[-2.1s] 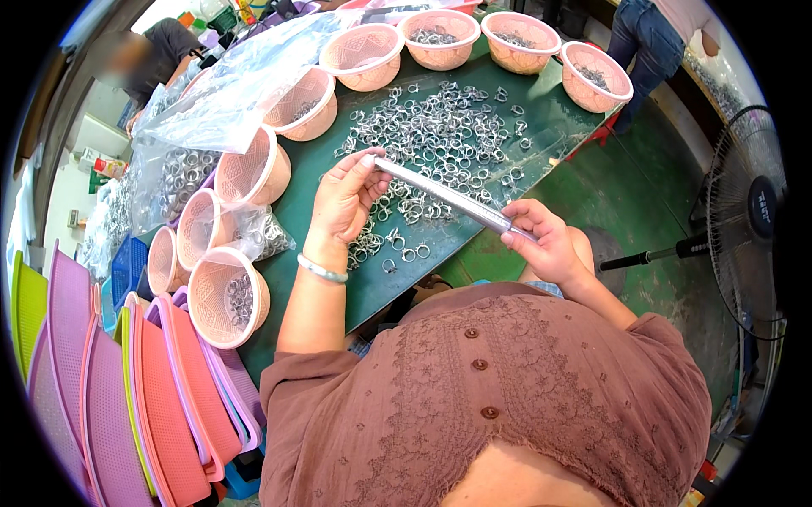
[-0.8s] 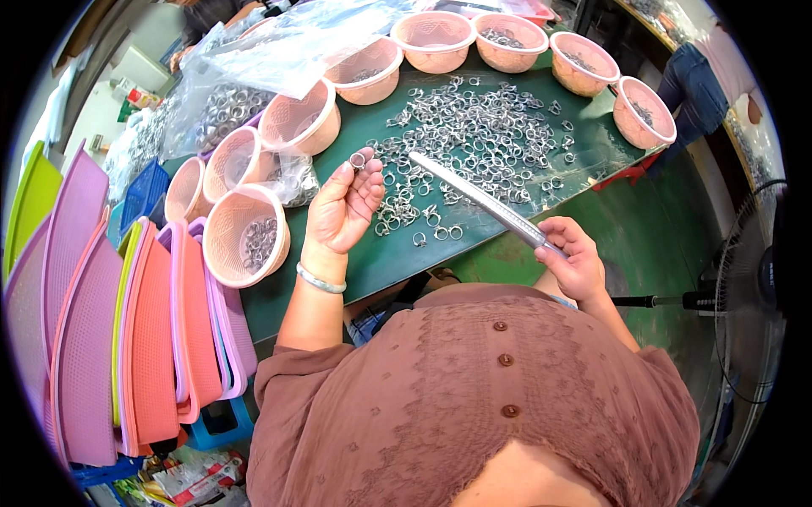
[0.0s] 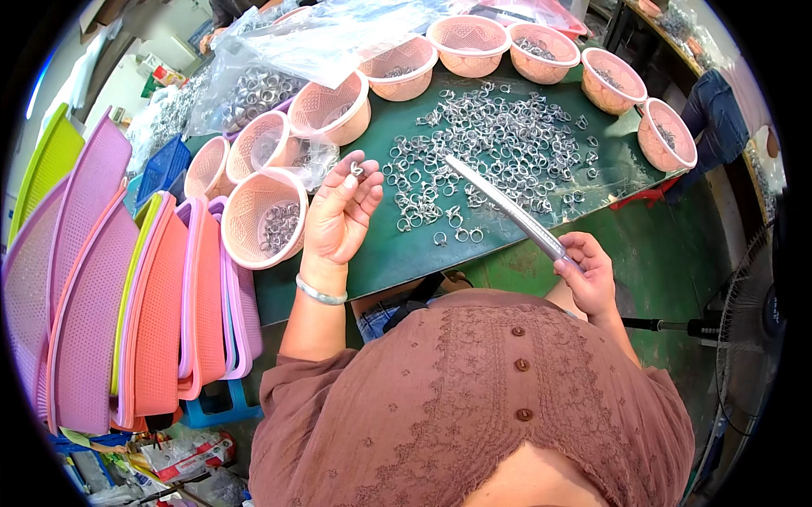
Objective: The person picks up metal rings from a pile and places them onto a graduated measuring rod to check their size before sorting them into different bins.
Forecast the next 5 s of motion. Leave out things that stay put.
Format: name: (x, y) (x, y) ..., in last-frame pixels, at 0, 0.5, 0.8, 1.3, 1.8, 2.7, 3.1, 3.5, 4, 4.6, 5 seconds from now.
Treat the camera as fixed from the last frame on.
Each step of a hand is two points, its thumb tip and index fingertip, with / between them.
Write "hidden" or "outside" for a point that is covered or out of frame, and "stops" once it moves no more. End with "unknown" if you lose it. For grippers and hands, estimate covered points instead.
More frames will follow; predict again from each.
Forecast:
graduated metal ring sizing rod: (515, 210) (517, 211) (517, 211) (516, 211) (515, 211) (509, 213) (496, 218) (500, 217) (498, 215) (496, 217) (493, 220)
silver metal ring: hidden hidden hidden hidden hidden (395, 162) (417, 164) (437, 170) (450, 179) (452, 185) (449, 188)
left hand: (348, 178)/(358, 158) (372, 185)/(355, 155) (363, 184)/(356, 166) (334, 178)/(329, 162) (286, 158)/(281, 138) (394, 157)/(396, 164) (413, 154)/(424, 160) (425, 172)/(431, 156) (445, 182)/(442, 152) (451, 194)/(440, 149) unknown
right hand: (557, 264)/(561, 242) (558, 265)/(562, 243) (558, 265)/(562, 242) (558, 265)/(562, 242) (557, 263)/(561, 241) (553, 264)/(556, 241) (544, 266)/(546, 245) stops

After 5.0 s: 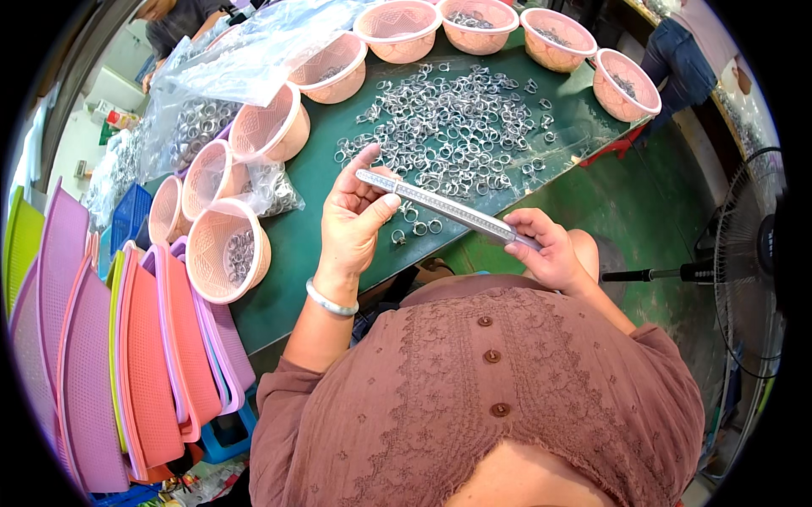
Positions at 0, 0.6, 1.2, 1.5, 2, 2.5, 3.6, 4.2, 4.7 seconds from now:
graduated metal ring sizing rod: (449, 207) (443, 211) (443, 210) (394, 207) (385, 207) (417, 185) (429, 193) (414, 201) (415, 205)
silver metal ring: (394, 185) (390, 193) (383, 198) (325, 200) (316, 201) (154, 172) hidden hidden hidden
silver metal ring: hidden hidden hidden hidden hidden hidden (327, 165) (353, 184) (352, 192)
right hand: (510, 247)/(508, 221) (507, 248)/(505, 221) (506, 249)/(503, 218) (471, 239)/(464, 207) (463, 238)/(454, 208) (492, 229)/(490, 195) (491, 229)/(488, 203) (483, 236)/(479, 208) (483, 239)/(479, 211)

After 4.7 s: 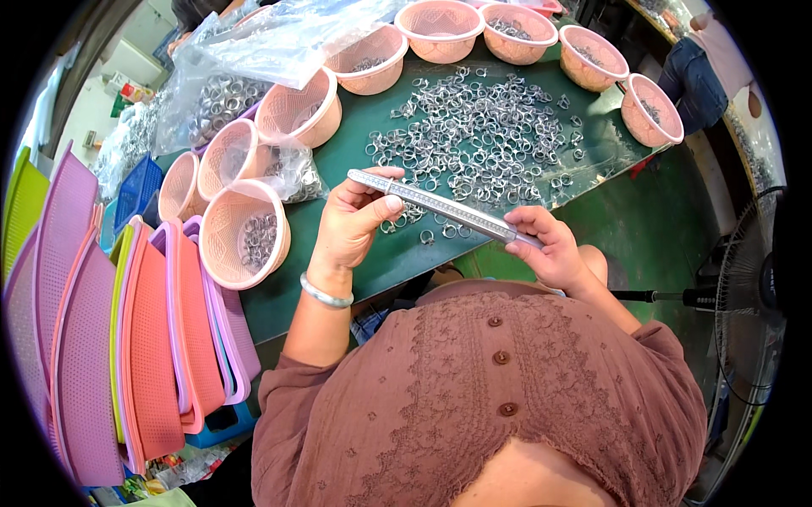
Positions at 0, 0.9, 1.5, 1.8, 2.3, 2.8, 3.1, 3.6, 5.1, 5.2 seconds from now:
graduated metal ring sizing rod: (447, 207) (456, 195) (468, 180) (466, 185) (452, 215) (448, 218) (448, 219) (455, 213) (490, 183) (491, 183)
silver metal ring: hidden hidden hidden hidden (353, 184) (396, 201) (397, 203) (363, 181) hidden hidden
left hand: (394, 199)/(397, 170) (247, 152)/(249, 142) (364, 193)/(354, 185) (390, 225)/(372, 224) (352, 188)/(347, 179) (393, 210)/(397, 185) (394, 212)/(397, 190) (369, 184)/(371, 171) (392, 180)/(390, 165) (393, 179)/(387, 169)
right hand: (510, 247)/(510, 219) (524, 247)/(523, 215) (531, 237)/(531, 209) (528, 240)/(528, 211) (515, 253)/(514, 227) (513, 255)/(512, 229) (514, 256)/(512, 228) (519, 255)/(519, 225) (543, 237)/(546, 209) (543, 237)/(546, 209)

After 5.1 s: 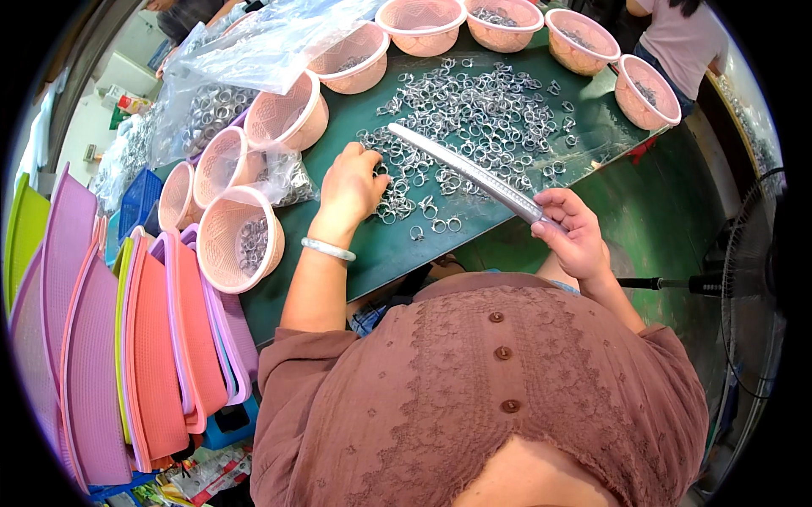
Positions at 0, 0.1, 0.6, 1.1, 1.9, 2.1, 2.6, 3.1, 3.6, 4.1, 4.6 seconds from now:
graduated metal ring sizing rod: (478, 175) (479, 175) (471, 183) (459, 189) (446, 196) (462, 197) (468, 178) (469, 182) (460, 191) (452, 199) (452, 202)
silver metal ring: hidden hidden (367, 137) (402, 159) (342, 163) hidden hidden hidden hidden hidden hidden
silver metal ring: hidden hidden hidden hidden hidden hidden hidden (366, 156) (370, 151) (385, 172) (384, 177)
left hand: (381, 177)/(379, 163) (382, 176)/(376, 167) (359, 138)/(367, 126) (397, 167)/(405, 150) (339, 164)/(344, 151) (214, 158)/(210, 152) (352, 162)/(343, 158) (361, 155)/(363, 161) (363, 158)/(377, 142) (377, 173)/(391, 157) (378, 182)/(385, 166)
right hand: (536, 228)/(537, 199) (536, 228)/(537, 199) (529, 230)/(529, 204) (520, 235)/(520, 207) (520, 244)/(520, 212) (528, 243)/(527, 212) (529, 232)/(529, 202) (527, 232)/(526, 205) (520, 235)/(519, 209) (513, 241)/(513, 214) (513, 242)/(514, 215)

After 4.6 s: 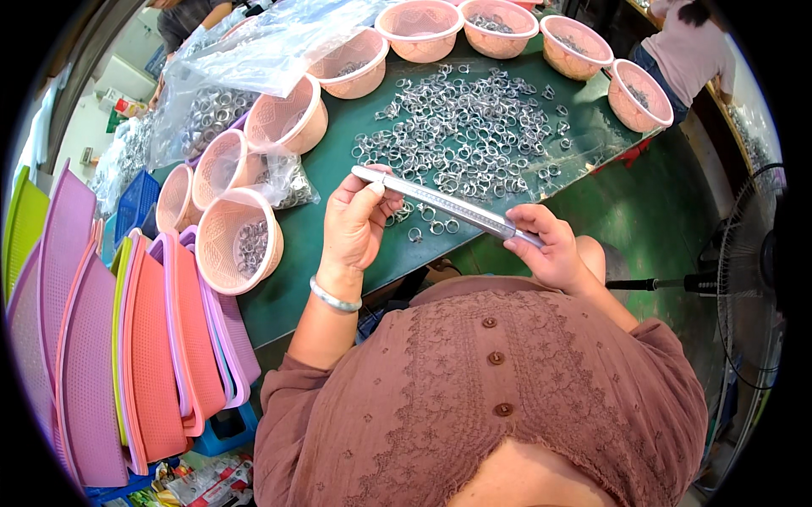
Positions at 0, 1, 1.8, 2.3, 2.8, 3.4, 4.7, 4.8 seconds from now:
graduated metal ring sizing rod: (449, 204) (463, 186) (458, 194) (453, 204) (450, 205) (452, 206) (471, 182) (472, 182)
silver metal ring: hidden hidden (369, 155) (394, 182) (400, 183) (404, 187) hidden hidden
left hand: (377, 184)/(384, 169) (343, 169)/(338, 159) (360, 161)/(368, 152) (385, 177)/(381, 158) (388, 192)/(393, 174) (397, 197)/(402, 180) (342, 137)/(343, 118) (355, 149)/(359, 130)
right hand: (509, 243)/(511, 217) (519, 234)/(521, 208) (514, 236)/(513, 213) (509, 240)/(511, 217) (508, 242)/(511, 218) (512, 243)/(513, 216) (525, 231)/(530, 205) (525, 231)/(530, 205)

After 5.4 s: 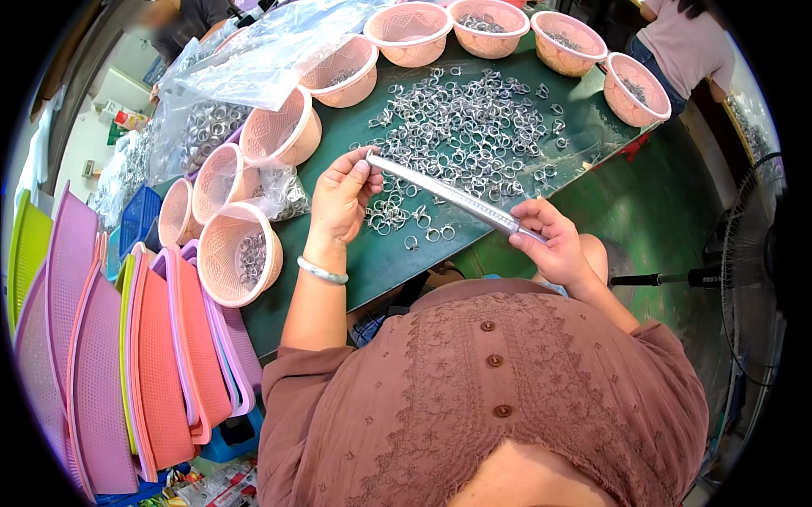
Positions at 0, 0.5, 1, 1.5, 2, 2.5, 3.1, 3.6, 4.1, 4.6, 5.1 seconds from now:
graduated metal ring sizing rod: (457, 196) (456, 202) (452, 202) (454, 206) (459, 192) (457, 198) (450, 201) (470, 200) (517, 185) (576, 180) (555, 180)
silver metal ring: (369, 156) (368, 167) (389, 177) hidden hidden hidden hidden hidden hidden hidden hidden
silver metal ring: hidden hidden hidden hidden hidden (358, 159) (444, 199) (468, 197) (516, 180) outside hidden
left hand: (364, 162)/(375, 151) (357, 169)/(373, 155) (388, 188)/(391, 164) (232, 149)/(225, 145) (364, 171)/(346, 174) (350, 164)/(359, 162) (439, 210)/(444, 187) (462, 210)/(468, 184) (512, 181)/(514, 163) outside (459, 118)/(456, 106)
right hand: (515, 239)/(514, 213) (515, 242)/(514, 218) (512, 245)/(513, 218) (516, 247)/(516, 218) (516, 237)/(517, 212) (513, 240)/(512, 216) (512, 244)/(511, 218) (528, 243)/(532, 217) (562, 240)/(569, 216) (600, 244)/(610, 222) (587, 240)/(593, 218)

